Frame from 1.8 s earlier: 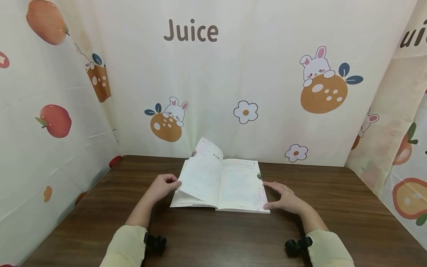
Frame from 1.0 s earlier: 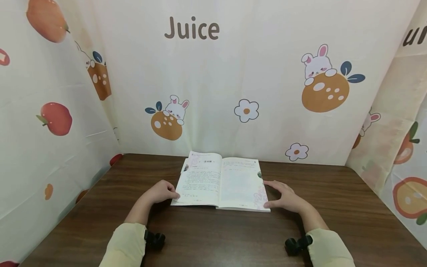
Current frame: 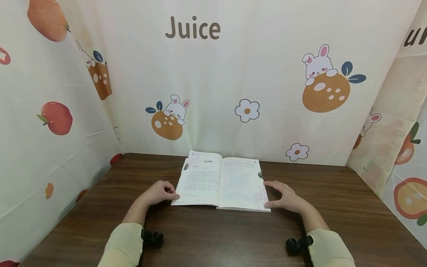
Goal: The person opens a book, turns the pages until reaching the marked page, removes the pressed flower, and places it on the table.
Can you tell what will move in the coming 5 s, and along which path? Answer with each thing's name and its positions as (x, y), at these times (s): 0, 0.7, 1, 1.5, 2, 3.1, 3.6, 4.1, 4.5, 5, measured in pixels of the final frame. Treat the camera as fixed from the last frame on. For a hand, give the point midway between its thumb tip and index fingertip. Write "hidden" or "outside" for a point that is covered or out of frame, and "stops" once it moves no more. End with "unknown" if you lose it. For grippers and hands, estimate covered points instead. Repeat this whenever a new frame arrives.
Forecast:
left hand: (175, 197) (175, 190) (175, 196) (174, 193) (202, 178) (234, 188) (254, 202) (261, 212) (250, 199) (247, 190)

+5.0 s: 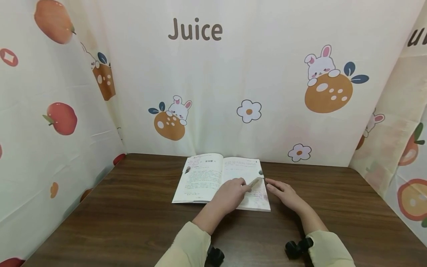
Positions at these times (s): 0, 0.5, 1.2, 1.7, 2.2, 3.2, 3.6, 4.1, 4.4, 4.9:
left hand: (248, 190) (208, 170) (187, 192) (187, 189) (184, 190) (246, 200) (243, 189) (204, 173) (187, 186) (183, 197)
right hand: (268, 184) (268, 186) (266, 189) (264, 196) (264, 199) (263, 194) (266, 190) unknown

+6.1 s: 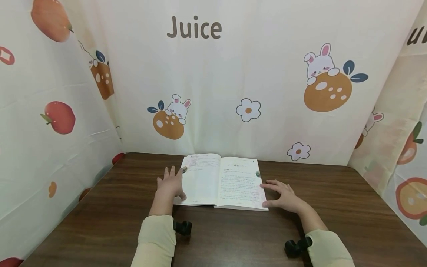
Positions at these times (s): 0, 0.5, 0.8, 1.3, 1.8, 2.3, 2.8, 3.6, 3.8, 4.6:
left hand: (183, 185) (188, 185) (213, 180) (250, 201) (250, 203) (245, 198) (234, 187) (198, 169) (194, 174) (184, 190)

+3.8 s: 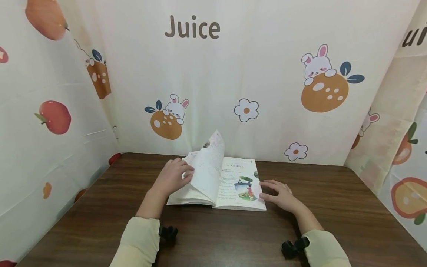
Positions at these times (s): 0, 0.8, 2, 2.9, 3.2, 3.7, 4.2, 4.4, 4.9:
left hand: (192, 174) (181, 191) (179, 187) (244, 200) (250, 202) (250, 195) (231, 169) (217, 165) (188, 183)
right hand: (261, 190) (261, 191) (261, 199) stops

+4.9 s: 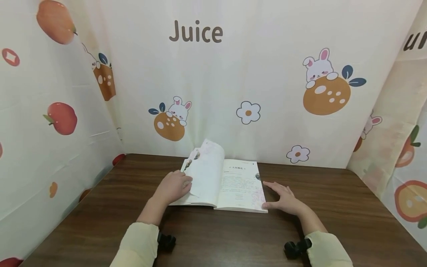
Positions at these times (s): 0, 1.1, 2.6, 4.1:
left hand: (191, 184) (198, 193) (217, 196) (252, 195)

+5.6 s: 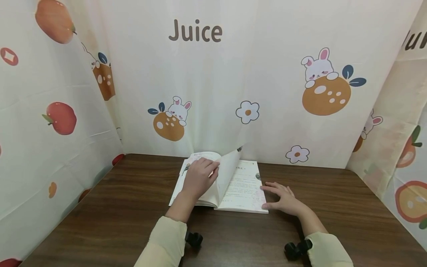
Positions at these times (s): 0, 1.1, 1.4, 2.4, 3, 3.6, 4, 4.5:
left hand: (218, 167) (186, 179) (183, 184) (187, 189) (201, 195) (218, 194) (222, 197) (240, 204)

